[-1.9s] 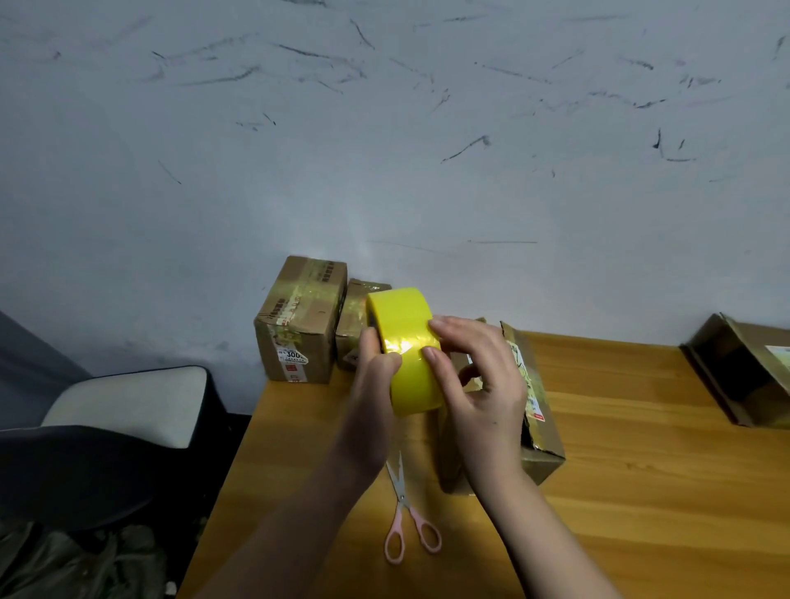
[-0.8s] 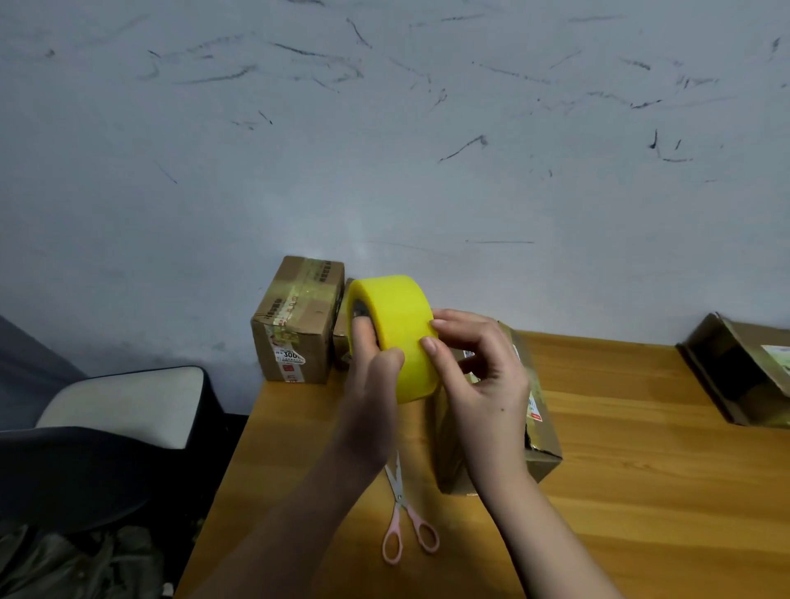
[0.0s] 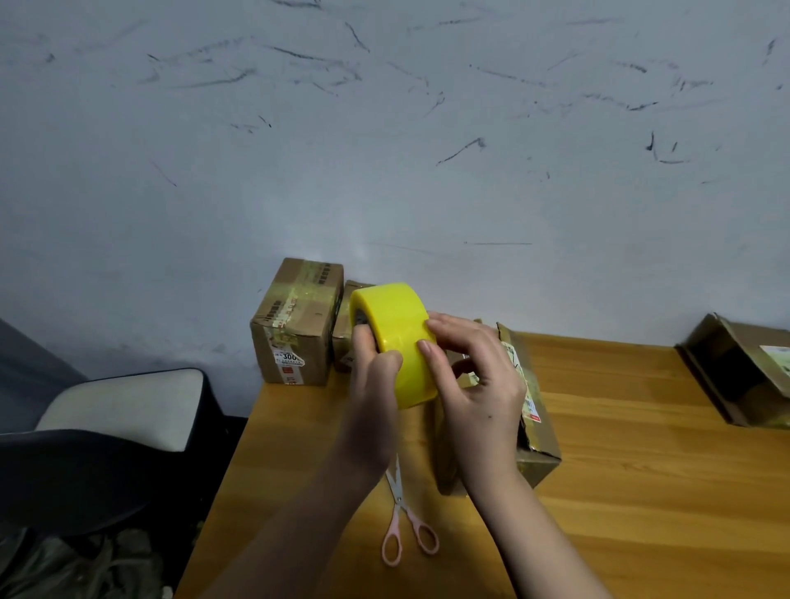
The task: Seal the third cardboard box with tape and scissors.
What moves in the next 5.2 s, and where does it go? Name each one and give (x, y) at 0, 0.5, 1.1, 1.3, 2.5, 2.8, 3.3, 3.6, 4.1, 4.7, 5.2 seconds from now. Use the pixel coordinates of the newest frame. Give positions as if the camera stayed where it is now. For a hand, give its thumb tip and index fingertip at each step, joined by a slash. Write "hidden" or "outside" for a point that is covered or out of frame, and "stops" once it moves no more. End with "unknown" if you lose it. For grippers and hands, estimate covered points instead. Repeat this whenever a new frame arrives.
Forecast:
yellow tape roll: (395, 342) (387, 339) (388, 341) (385, 342) (397, 339) (388, 333) (376, 330) (381, 331) (376, 324) (386, 338) (397, 354)
left hand: (399, 352)/(403, 335) (399, 348)/(397, 325) (399, 350)/(406, 348) (401, 343)/(401, 339) (411, 349)/(406, 339) (414, 344)/(397, 332) (424, 340)/(389, 323) (431, 346)/(394, 330) (430, 355)/(392, 333) (428, 342)/(395, 333) (444, 367)/(408, 343)
right hand: (428, 340)/(429, 323) (426, 342)/(431, 342) (426, 341)/(430, 331) (424, 342)/(424, 342) (431, 332)/(447, 302) (429, 331)/(433, 322) (436, 323)/(439, 320) (426, 326)/(425, 307) (436, 310)/(433, 313) (420, 324)/(435, 292) (453, 315)/(440, 321)

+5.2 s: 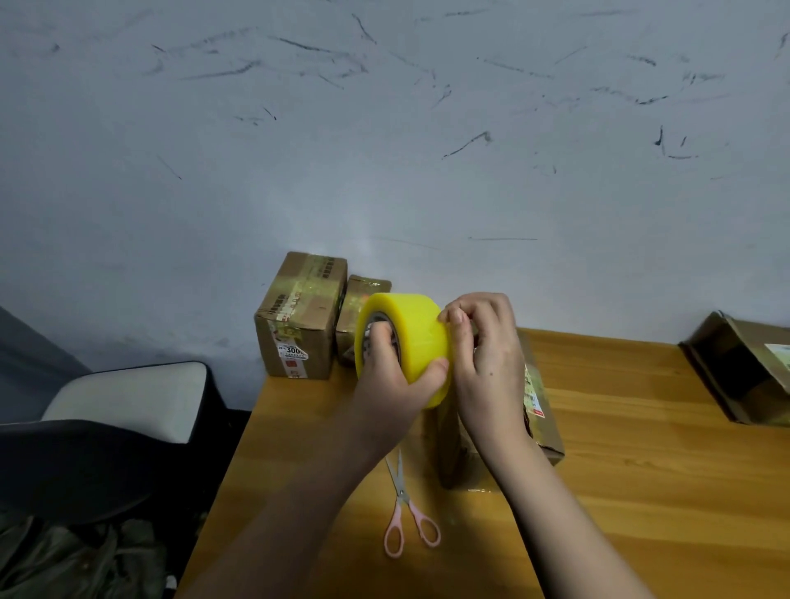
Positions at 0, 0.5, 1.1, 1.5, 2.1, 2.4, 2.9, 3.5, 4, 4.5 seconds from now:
yellow tape roll: (402, 347) (437, 375) (420, 393) (498, 395) (578, 363) (556, 394) (525, 405) (530, 413) (526, 393) (522, 391)
left hand: (450, 360)/(413, 337) (462, 394)/(443, 367) (438, 355)/(447, 381) (519, 386)/(505, 379) (607, 328)/(569, 342) (565, 340)/(562, 362) (528, 351)/(536, 374) (531, 359)/(552, 395) (518, 337)/(548, 368) (514, 336)/(541, 367)
right hand: (460, 308)/(445, 314) (460, 316)/(465, 324) (479, 284)/(483, 288) (541, 277)/(554, 283) (610, 225)/(628, 231) (604, 212)/(622, 216) (508, 316)/(514, 317) (505, 315)/(509, 317) (494, 303)/(501, 306) (483, 318)/(490, 319)

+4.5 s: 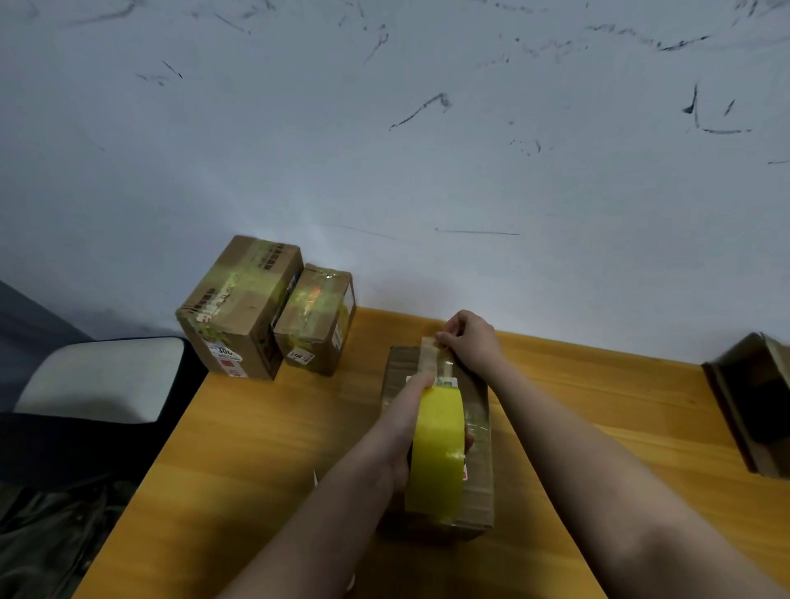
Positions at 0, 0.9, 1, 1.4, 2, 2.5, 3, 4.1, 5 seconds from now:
yellow tape roll: (437, 452) (437, 455) (439, 455) (438, 454) (449, 444) (444, 445) (442, 493) (360, 426) (322, 476)
cardboard box with scribbled white label: (438, 435) (438, 435) (438, 435) (439, 435) (437, 434) (436, 434) (435, 433) (433, 411) (425, 409)
left hand: (441, 376)/(469, 421) (448, 379)/(472, 425) (446, 379)/(472, 425) (446, 376)/(470, 421) (470, 399)/(461, 406) (461, 399)/(460, 413) (460, 441)/(467, 464) (418, 369)/(395, 415) (374, 422)/(346, 441)
right hand: (437, 332)/(447, 333) (440, 338)/(450, 338) (438, 344)/(447, 344) (450, 345)/(443, 347) (426, 345)/(428, 348) (423, 353)/(426, 348) (423, 353)/(431, 347) (436, 396)/(462, 341) (451, 384)/(454, 342)

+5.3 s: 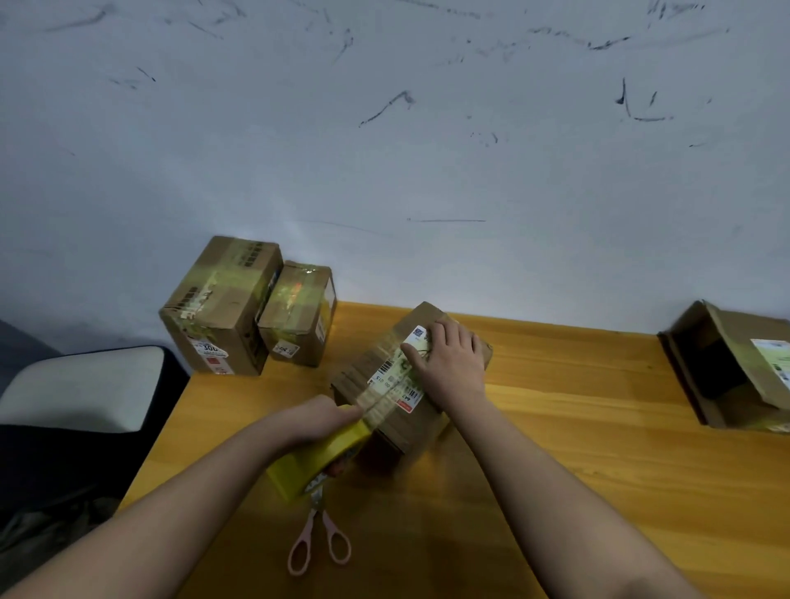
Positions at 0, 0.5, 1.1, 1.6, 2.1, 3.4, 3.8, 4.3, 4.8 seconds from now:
yellow tape roll: (320, 458) (325, 455) (362, 458) (362, 472) (382, 465) (399, 471) stops
cardboard box with scribbled white label: (409, 384) (414, 382) (431, 364) (429, 362) (427, 355) stops
pink-handled scissors: (317, 510) (317, 510) (317, 510) (317, 510) (317, 510) (315, 513) (300, 518) (353, 455) (488, 488)
left hand: (364, 405)/(342, 431) (361, 410)/(350, 443) (380, 413)/(375, 435) (387, 416)/(385, 442) (407, 438)/(405, 451) (284, 529)/(286, 518) (302, 510)/(316, 532) (358, 438)/(365, 439) (376, 428)/(370, 439)
right hand: (407, 342)/(431, 322) (370, 395)/(385, 346) (388, 385)/(391, 337) (391, 388)/(407, 352) (400, 395)/(408, 359) (325, 511)/(335, 483) (301, 524)/(304, 542) (366, 487)/(363, 482) (491, 512)/(525, 508)

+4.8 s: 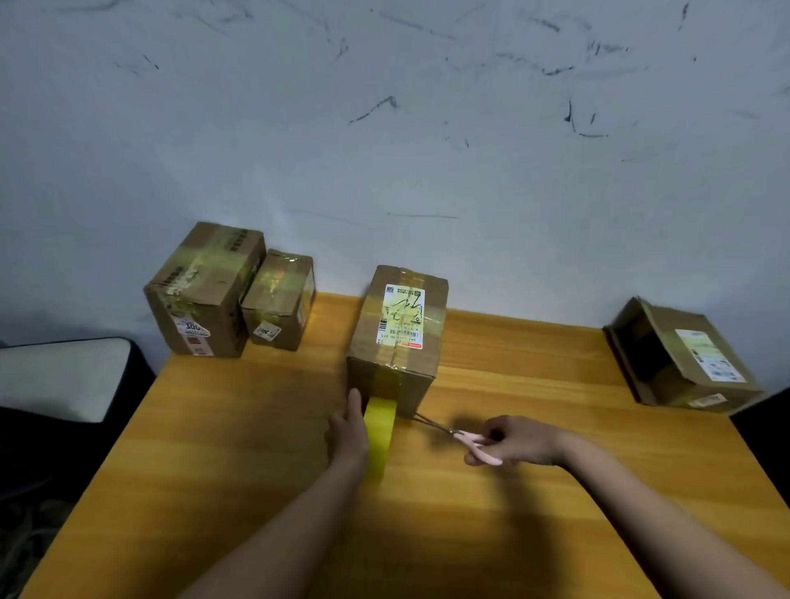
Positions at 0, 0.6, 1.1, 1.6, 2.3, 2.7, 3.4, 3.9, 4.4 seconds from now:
yellow tape roll: (375, 437) (377, 440) (378, 438) (375, 445) (249, 486) (251, 493) (265, 493) stops
cardboard box with scribbled white label: (399, 336) (399, 336) (399, 336) (399, 336) (399, 336) (399, 336) (402, 328) (401, 328) (391, 374)
pink-handled scissors: (458, 436) (438, 412) (425, 400) (425, 408) (343, 471) (326, 492) (330, 485) stops
left hand: (358, 393)/(350, 408) (382, 422)/(373, 421) (382, 422)/(371, 419) (381, 430)/(370, 426) (279, 504)/(268, 472) (284, 527)/(277, 491) (393, 372)/(386, 328) (368, 396)/(377, 323) (412, 425)/(413, 386)
right hand: (460, 456)/(489, 454) (442, 430)/(462, 424) (433, 417)/(452, 412) (434, 424)/(452, 419) (350, 482)/(364, 480) (332, 506)/(353, 469) (383, 361)/(398, 325) (387, 389)/(397, 327) (461, 379)/(433, 350)

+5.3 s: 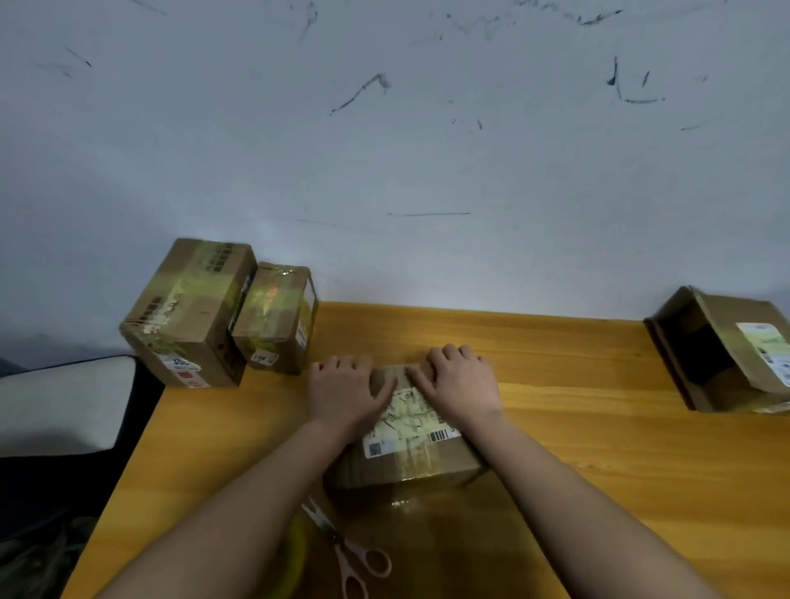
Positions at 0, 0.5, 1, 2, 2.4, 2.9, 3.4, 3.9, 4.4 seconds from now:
yellow tape roll: (279, 556) (279, 556) (279, 556) (279, 556) (279, 556) (279, 556) (256, 559) (235, 560) (182, 556)
pink-handled scissors: (339, 542) (339, 542) (339, 542) (339, 542) (339, 542) (339, 542) (318, 565) outside outside
left hand: (392, 367)/(368, 357) (345, 356)/(349, 362) (402, 360)/(399, 355) (343, 363)/(345, 373) (341, 379)/(322, 383) (275, 402)/(277, 403) outside/(276, 558) (255, 584)/(256, 542) outside/(207, 508)
right hand: (412, 359)/(434, 355) (444, 355)/(438, 363) (413, 357)/(408, 350) (451, 364)/(442, 377) (457, 364)/(448, 361) (428, 381)/(424, 362) (320, 524)/(319, 530) (230, 577)/(263, 504) (191, 558)/(212, 470)

